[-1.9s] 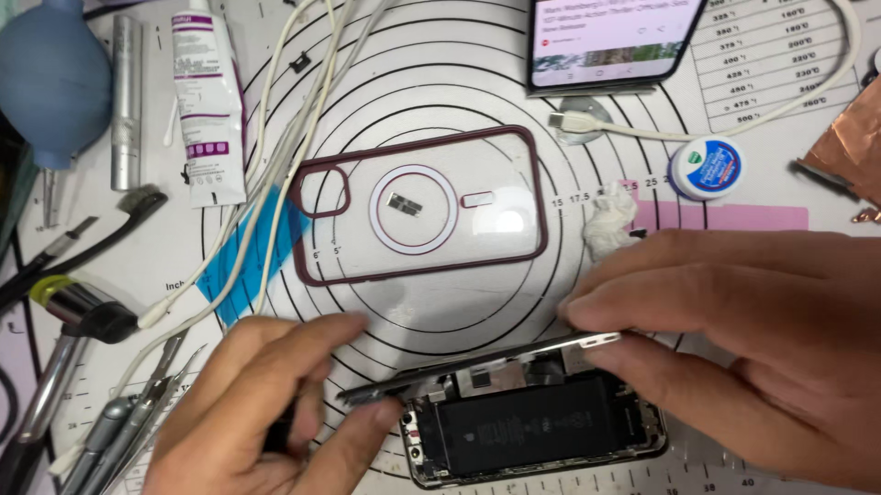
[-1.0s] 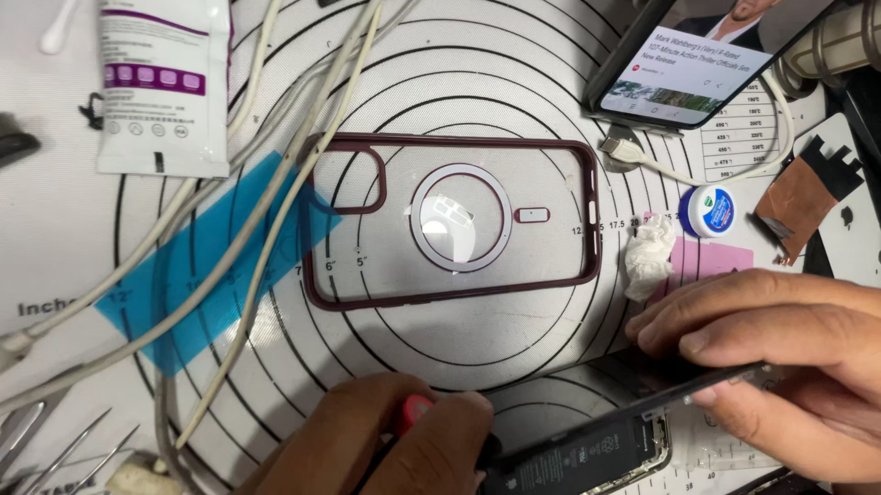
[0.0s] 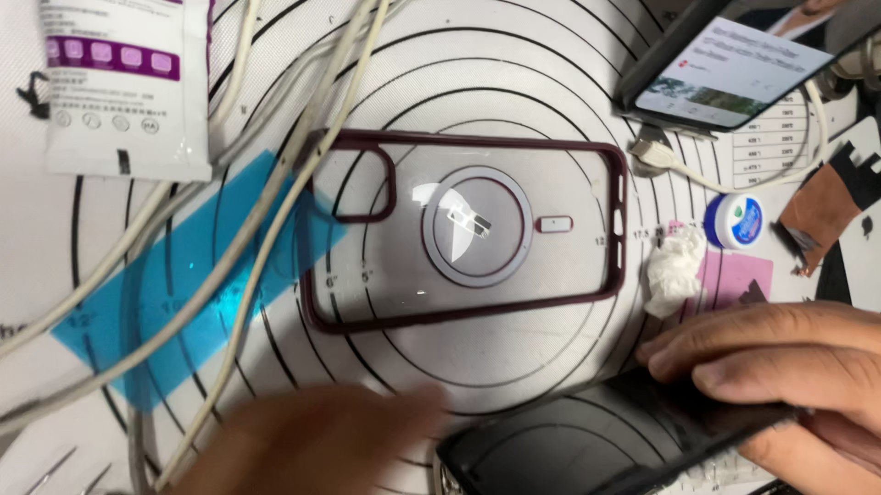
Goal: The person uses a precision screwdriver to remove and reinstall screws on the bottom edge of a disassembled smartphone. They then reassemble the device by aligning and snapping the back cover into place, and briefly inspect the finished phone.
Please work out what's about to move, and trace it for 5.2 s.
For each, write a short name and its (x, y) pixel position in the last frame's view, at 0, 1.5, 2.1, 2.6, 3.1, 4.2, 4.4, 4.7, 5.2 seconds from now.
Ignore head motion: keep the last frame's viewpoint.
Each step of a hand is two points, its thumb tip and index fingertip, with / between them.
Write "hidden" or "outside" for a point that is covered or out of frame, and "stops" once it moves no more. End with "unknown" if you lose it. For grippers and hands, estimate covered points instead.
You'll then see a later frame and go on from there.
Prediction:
disassembled smartphone with black screen: (606, 440) outside outside outside outside outside outside outside outside
left hand: (397, 418)/(377, 360) (558, 243)/outside unknown
right hand: (715, 421)/(702, 367) (721, 463)/(701, 415) (763, 472)/(807, 437) (770, 480)/(840, 467) (760, 451)/(798, 433) (759, 451)/(785, 421) (765, 474)/(822, 437) (738, 471)/(805, 424) (743, 470)/(796, 428)

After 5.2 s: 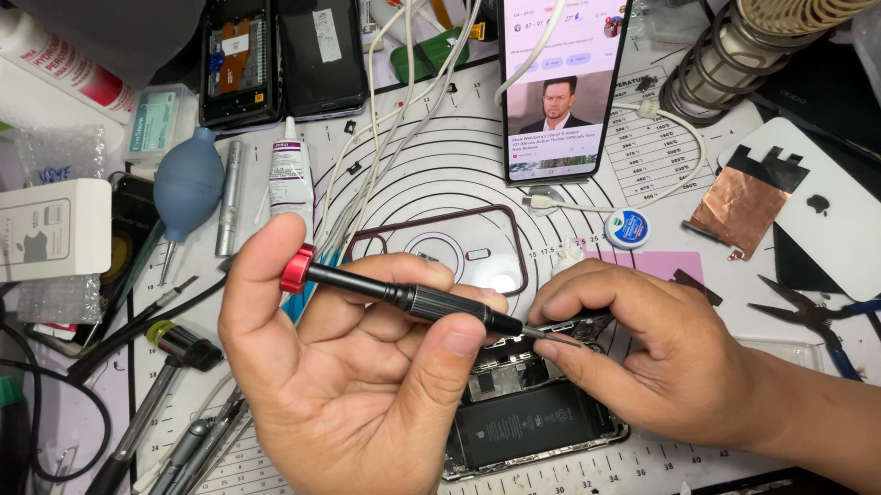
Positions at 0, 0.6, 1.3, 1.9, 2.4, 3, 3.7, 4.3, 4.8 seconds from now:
disassembled smartphone with black screen: (530, 406) (538, 395) (550, 391) (549, 390) (555, 392) (549, 391) (542, 393) (517, 405) (514, 400)
black precision screwdriver with red cap: (420, 301) (452, 466) (479, 423) (496, 437) (508, 409) (509, 407) (438, 456) (283, 298) (408, 201)
left hand: (458, 335)/(288, 244) (503, 436)/(496, 400) (505, 417)/(495, 421) (533, 462)/(530, 436) (525, 433)/(509, 409) (522, 436)/(500, 404) (407, 475)/(401, 436) (328, 336)/(225, 261) (434, 224)/(369, 141)
right hand: (553, 353)/(555, 314) (555, 352)/(557, 315) (558, 359)/(556, 323) (559, 365)/(557, 327) (564, 368)/(561, 329) (561, 368)/(559, 328) (561, 367)/(559, 331) (565, 359)/(566, 322) (572, 364)/(574, 332)

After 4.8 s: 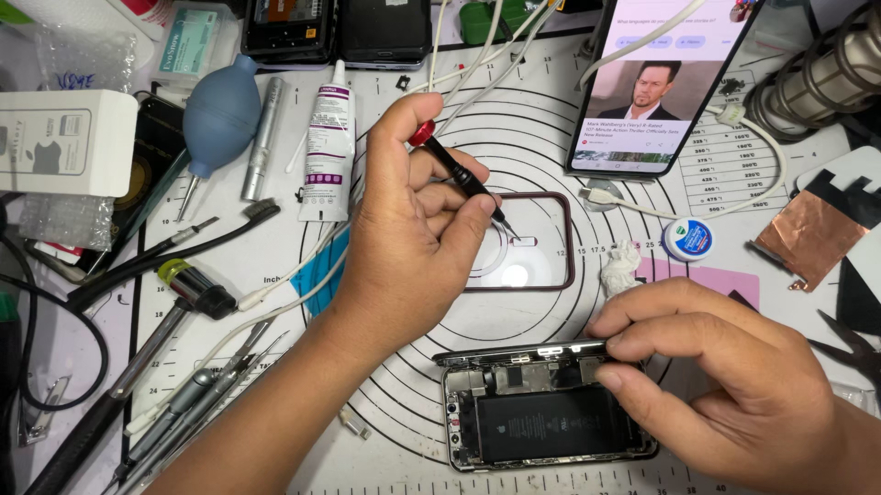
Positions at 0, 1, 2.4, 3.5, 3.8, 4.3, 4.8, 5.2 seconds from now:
disassembled smartphone with black screen: (544, 410) (569, 427) (571, 424) (580, 426) (584, 414) (594, 414) (607, 418) (603, 419)
black precision screwdriver with red cap: (461, 179) (506, 270) (504, 268) (445, 334) (508, 440) (504, 448) (545, 461) (526, 456)
left hand: (483, 208)/(432, 105) (577, 302)/(454, 155) (574, 296)/(448, 153) (612, 356)/(453, 187) (553, 465)/(558, 443) (555, 470)/(565, 460) (674, 491)/(702, 460) outside/(652, 481)
right hand: (612, 382)/(622, 350) (619, 382)/(660, 346) (624, 377)/(653, 357) (626, 372)/(655, 336) (648, 357)/(660, 323) (646, 363)/(664, 328) (645, 368)/(662, 337) (650, 367)/(661, 341)

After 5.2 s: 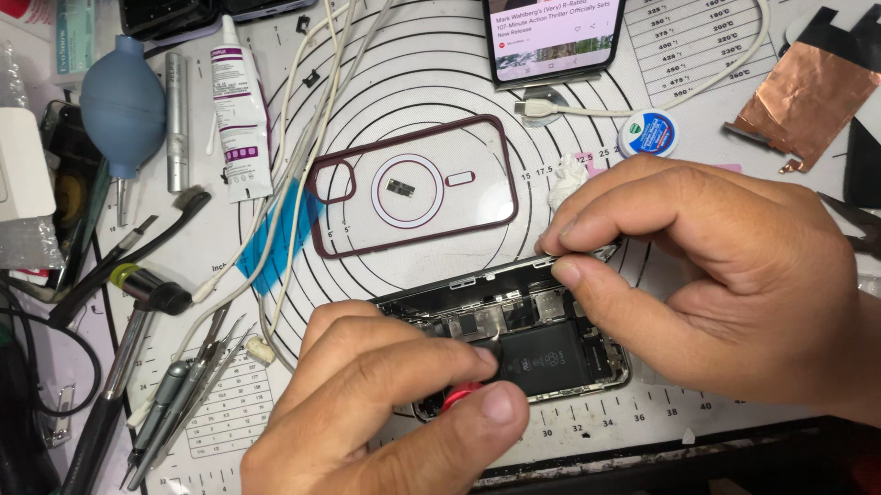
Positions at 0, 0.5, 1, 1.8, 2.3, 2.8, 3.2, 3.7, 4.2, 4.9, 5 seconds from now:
disassembled smartphone with black screen: (516, 337) (502, 333) (496, 374) (479, 393) (494, 430) (352, 248) (353, 261) (440, 250) (393, 238) (354, 249) (352, 256)
black precision screwdriver with red cap: (471, 385) (476, 380) (318, 301) (273, 357) (285, 355) stops
left hand: (525, 419)/(529, 397) (445, 456)/(437, 416) (313, 335)/(306, 269) (248, 398)/(227, 341) (220, 337)/(222, 246) (273, 311)/(245, 70) (310, 257)/(280, 106) (492, 210)/(452, 249) (340, 274)/(301, 31) (343, 315)/(257, 30) (341, 320)/(253, 27)
right hand: (567, 273)/(571, 241) (559, 289)/(555, 233) (576, 393)/(562, 352) (545, 470)/(528, 410) outside/(511, 414) (460, 294)/(422, 242) (439, 310)/(401, 251) (564, 292)/(432, 210) (478, 327)/(432, 200) (434, 375)/(367, 203) (428, 379)/(354, 210)

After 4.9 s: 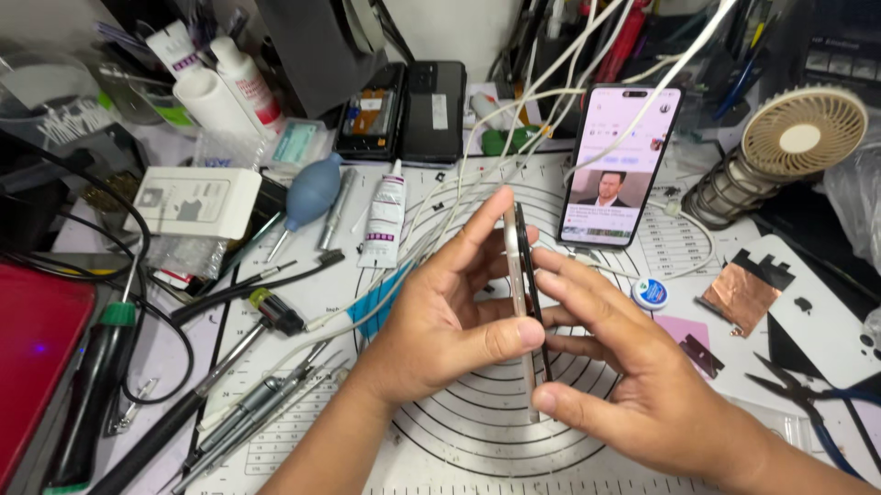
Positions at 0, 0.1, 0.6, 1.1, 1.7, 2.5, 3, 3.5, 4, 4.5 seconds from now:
disassembled smartphone with black screen: (526, 305) (527, 307) (525, 302) (528, 318) (549, 351) (567, 330) (579, 326) (590, 322) (597, 328) (604, 326)
left hand: (530, 333)/(505, 195) (529, 335)/(507, 194) (524, 347)/(507, 197) (527, 331)/(533, 215) (535, 304)/(564, 292) (554, 311)/(549, 322) (583, 346)/(570, 323) (576, 354)/(572, 341) (576, 355)/(564, 343) (562, 345)/(547, 361)
right hand: (544, 402)/(540, 283) (541, 403)/(539, 283) (537, 403)/(531, 285) (529, 396)/(529, 294) (600, 313)/(589, 287) (604, 309)/(596, 261) (637, 280)/(605, 271) (637, 308)/(613, 293) (642, 300)/(622, 292) (661, 262)/(634, 267)

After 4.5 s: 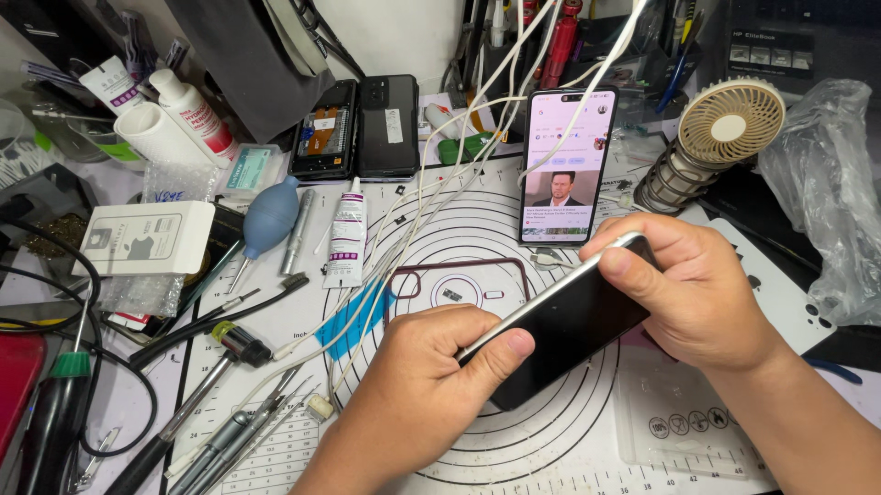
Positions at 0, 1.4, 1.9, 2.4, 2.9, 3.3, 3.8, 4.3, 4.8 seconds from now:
disassembled smartphone with black screen: (564, 323) (533, 275) (541, 285) (552, 291) (556, 295) (557, 298) (550, 273) (518, 247) (484, 301)
left hand: (524, 347)/(513, 364) (536, 349)/(537, 309) (547, 365)/(544, 314) (552, 378)/(549, 318) (556, 385)/(549, 325) (557, 383)/(552, 324) (507, 316)/(532, 363) (501, 310)/(507, 354) (489, 297)/(495, 278)
right hand: (612, 256)/(589, 263) (556, 301)/(566, 361) (565, 299)/(569, 359) (582, 296)/(583, 359) (606, 275)/(595, 333) (629, 240)/(605, 299) (590, 249)/(581, 298) (561, 303)/(576, 354) (520, 392)/(554, 403)

